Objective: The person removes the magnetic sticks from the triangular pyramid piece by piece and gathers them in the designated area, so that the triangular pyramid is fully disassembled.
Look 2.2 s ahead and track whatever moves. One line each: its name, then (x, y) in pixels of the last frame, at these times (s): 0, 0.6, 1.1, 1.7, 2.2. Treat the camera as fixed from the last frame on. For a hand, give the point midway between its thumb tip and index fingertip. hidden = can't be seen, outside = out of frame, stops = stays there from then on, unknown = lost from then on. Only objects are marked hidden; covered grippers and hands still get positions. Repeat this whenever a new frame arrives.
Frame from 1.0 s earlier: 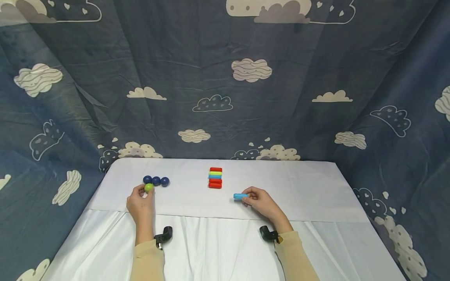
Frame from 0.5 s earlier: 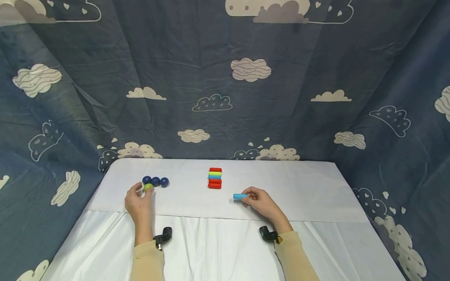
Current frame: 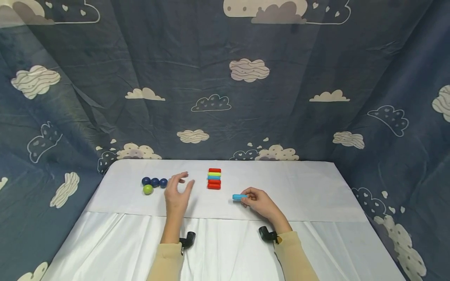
light blue magnetic stick: (240, 197) (236, 197) (230, 198) (218, 190) (213, 188)
left hand: (197, 177) (235, 195) (233, 197) (221, 189) (215, 187)
right hand: (247, 197) (244, 197) (238, 197) (230, 189) (226, 188)

